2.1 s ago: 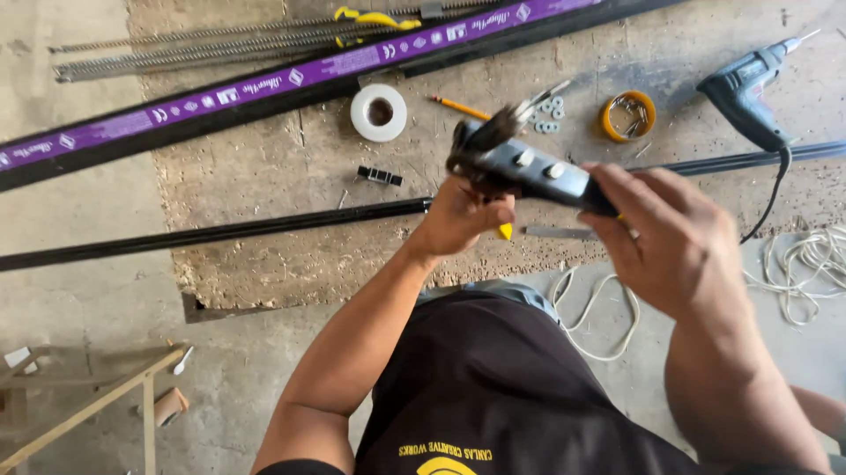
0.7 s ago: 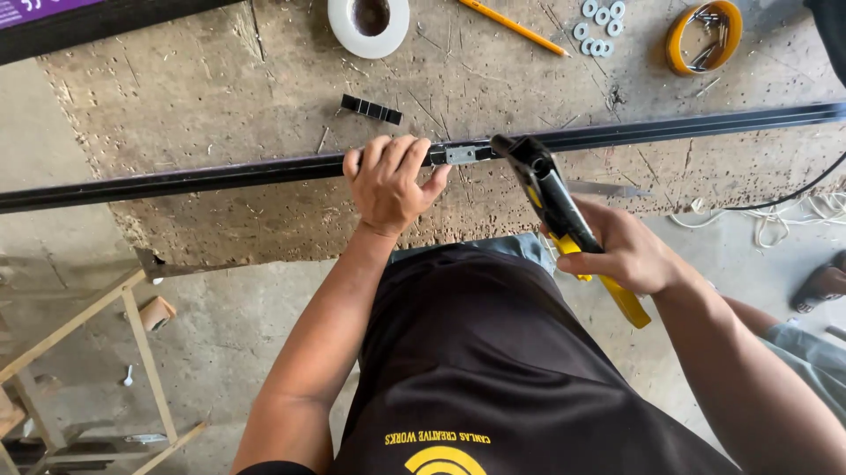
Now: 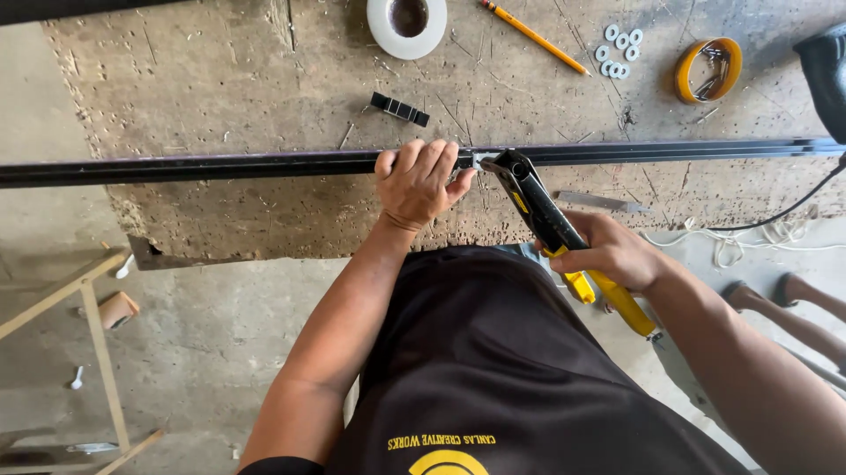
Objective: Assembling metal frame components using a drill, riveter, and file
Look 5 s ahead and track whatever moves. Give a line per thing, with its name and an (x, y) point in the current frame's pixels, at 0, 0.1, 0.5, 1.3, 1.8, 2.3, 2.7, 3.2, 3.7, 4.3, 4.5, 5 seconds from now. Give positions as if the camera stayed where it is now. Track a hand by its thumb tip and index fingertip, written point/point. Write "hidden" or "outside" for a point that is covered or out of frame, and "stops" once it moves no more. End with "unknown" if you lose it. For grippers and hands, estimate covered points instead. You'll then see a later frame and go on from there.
yellow-handled hand riveter: (558, 232) (553, 233) (536, 230) (524, 227) (538, 224) (527, 228) (537, 232) (542, 229) (536, 229) (549, 237) (553, 234) (539, 222)
right hand: (542, 265)/(534, 243) (539, 265)/(533, 244) (533, 251)/(541, 236) (511, 249)/(544, 216) (531, 241)/(559, 212) (506, 245)/(538, 240) (520, 250)/(561, 221) (507, 231)/(531, 229) (496, 240)/(523, 245) (525, 242)/(550, 212) (536, 236)/(567, 200) (515, 228)/(536, 222)

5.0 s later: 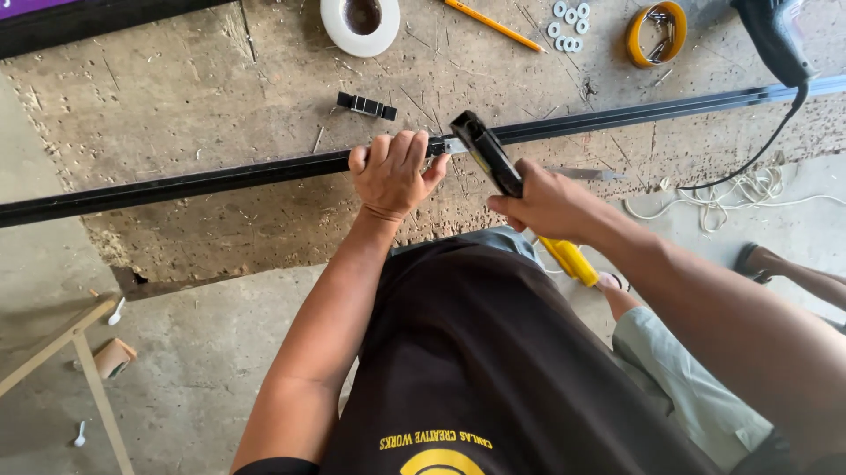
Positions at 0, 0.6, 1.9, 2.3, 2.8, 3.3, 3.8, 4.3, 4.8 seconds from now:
yellow-handled hand riveter: (513, 187) (711, 347) (589, 14) stops
small black latch: (366, 107) (366, 107) (371, 100) (451, 109) (456, 133) (464, 145) (459, 145) stops
left hand: (447, 157)/(421, 140) (471, 160)/(427, 139) (370, 105)/(371, 100) (460, 123)/(461, 95) (452, 128)/(458, 127) (445, 147)/(444, 135) (437, 150)/(434, 142) stops
right hand: (494, 203)/(515, 197) (706, 351)/(717, 354) (499, 111)/(496, 89) (507, 114)/(512, 102) (514, 123)/(514, 112) (484, 149)/(493, 135) (476, 145)/(481, 134) (482, 145)/(483, 138) (481, 144)/(481, 128)

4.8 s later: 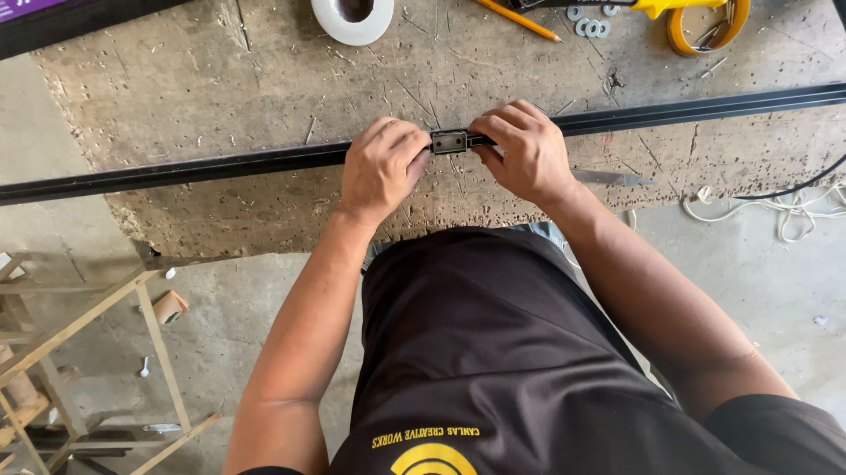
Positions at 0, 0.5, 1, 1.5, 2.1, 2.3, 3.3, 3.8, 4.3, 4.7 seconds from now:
long black frame bar with metal plate: (449, 141) (449, 138) (450, 138) (450, 138) (450, 135) (451, 133) (452, 124) (454, 125) (451, 133) (449, 137)
left hand: (428, 148)/(426, 141) (424, 148)/(426, 140) (423, 147)/(423, 140) (422, 144)/(423, 138) (419, 143)/(417, 138) (422, 141)/(417, 141) (420, 132)/(421, 133) (423, 133)/(423, 133) (425, 139)/(426, 139) (427, 147)/(428, 137)
right hand: (476, 144)/(474, 128) (480, 141)/(475, 131) (479, 141)/(474, 130) (481, 141)/(477, 128) (481, 137)/(480, 117) (480, 137)/(481, 119) (480, 129)/(482, 122) (479, 132)/(476, 131) (463, 145)/(465, 121) (458, 147)/(464, 127)

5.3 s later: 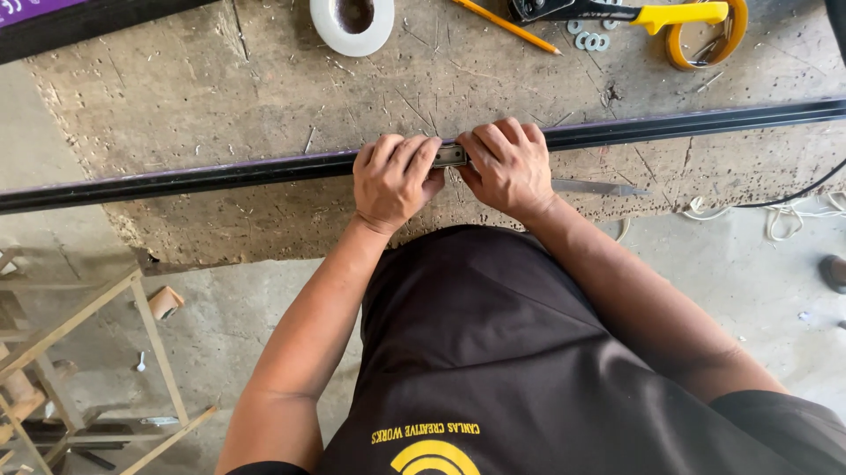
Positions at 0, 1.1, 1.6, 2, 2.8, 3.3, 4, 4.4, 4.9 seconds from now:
long black frame bar with metal plate: (449, 153) (454, 156) (445, 147) (439, 133) (437, 131) (447, 154) (445, 159) (419, 156) (356, 69)
small black latch: (449, 154) (454, 157) (445, 147) (441, 113) (438, 111) (517, 81) stops
left hand: (447, 162)/(438, 141) (451, 168)/(440, 145) (428, 152)/(427, 136) (423, 132)/(427, 94) (423, 128)/(422, 93) (431, 165)/(427, 145) (431, 169)/(435, 151) (398, 175)/(386, 132) (327, 101)/(299, 67)
right hand: (451, 162)/(462, 140) (455, 162)/(465, 143) (458, 155)/(462, 132) (453, 128)/(461, 105) (455, 127)/(444, 94) (527, 91)/(524, 60) (802, 59)/outside outside (743, 183)/(834, 161)

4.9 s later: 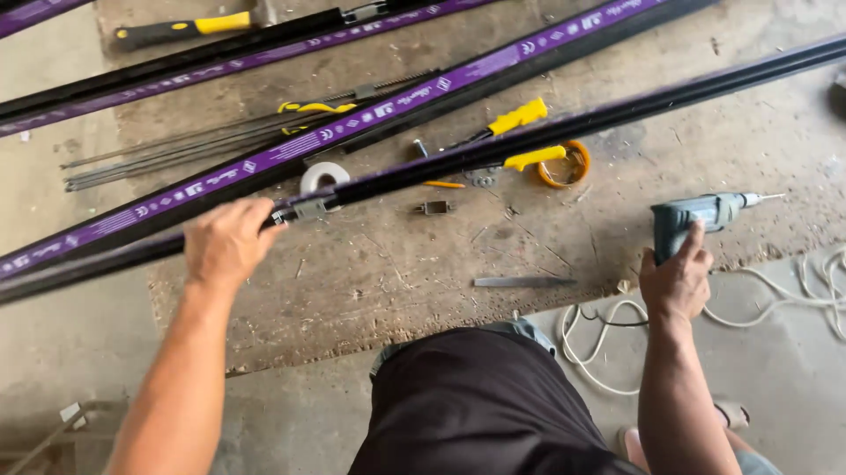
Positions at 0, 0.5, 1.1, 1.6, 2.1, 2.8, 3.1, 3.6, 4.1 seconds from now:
long black frame bar with metal plate: (309, 206) (254, 232) (228, 329) (148, 288) (237, 146) (348, 133) (353, 124) (348, 120) (355, 128)
long black notched frame bar with purple film: (317, 145) (317, 145) (316, 145) (282, 171) (315, 252) (331, 272) (337, 273) (354, 282) (342, 307)
blue-grey corded drill: (694, 219) (659, 193) stops
left hand: (292, 226)/(272, 207) (228, 251)/(207, 231) (208, 342)/(183, 327) (142, 308)/(103, 304) (224, 174)/(198, 152) (327, 157)/(319, 137) (332, 145)/(326, 123) (321, 144)/(311, 123) (313, 164)/(293, 121)
right hand: (652, 254)/(706, 223) (611, 218)/(656, 188) (444, 122)/(402, 69) (437, 149)/(400, 105) (471, 268)/(449, 237) (486, 326)/(466, 269) (491, 324)/(471, 266) (522, 328)/(498, 270) (498, 328)/(473, 279)

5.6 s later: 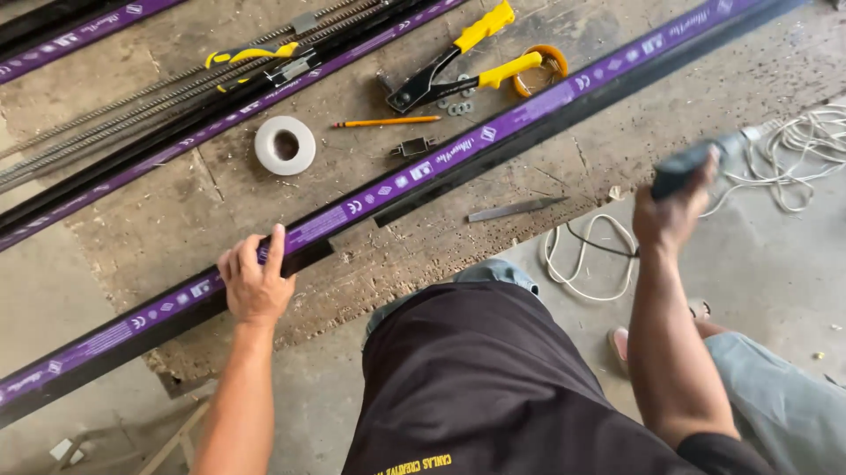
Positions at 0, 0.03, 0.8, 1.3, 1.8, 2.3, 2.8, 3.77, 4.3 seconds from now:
blue-grey corded drill: (694, 164) (699, 181) (659, 345) (600, 359) (553, 320) (555, 343) (504, 351) (480, 350) (474, 348)
small grey metal plate: (304, 24) (304, 24) (303, 17) (380, 143) (446, 251) (454, 251) stops
left hand: (282, 268)/(276, 230) (285, 267)/(278, 232) (288, 50)/(287, 52) (309, 34)/(307, 46) (444, 260)/(440, 263) (454, 265)/(447, 262) (454, 267)/(446, 262) (449, 263)/(441, 259) (448, 264)/(441, 260)
right hand: (647, 179)/(709, 149) (652, 193)/(717, 172) (569, 334)/(607, 325) (584, 406)/(639, 382) (566, 343)/(564, 289) (570, 354)/(561, 304) (532, 361)/(525, 314) (518, 356)/(507, 312) (517, 355)/(503, 310)

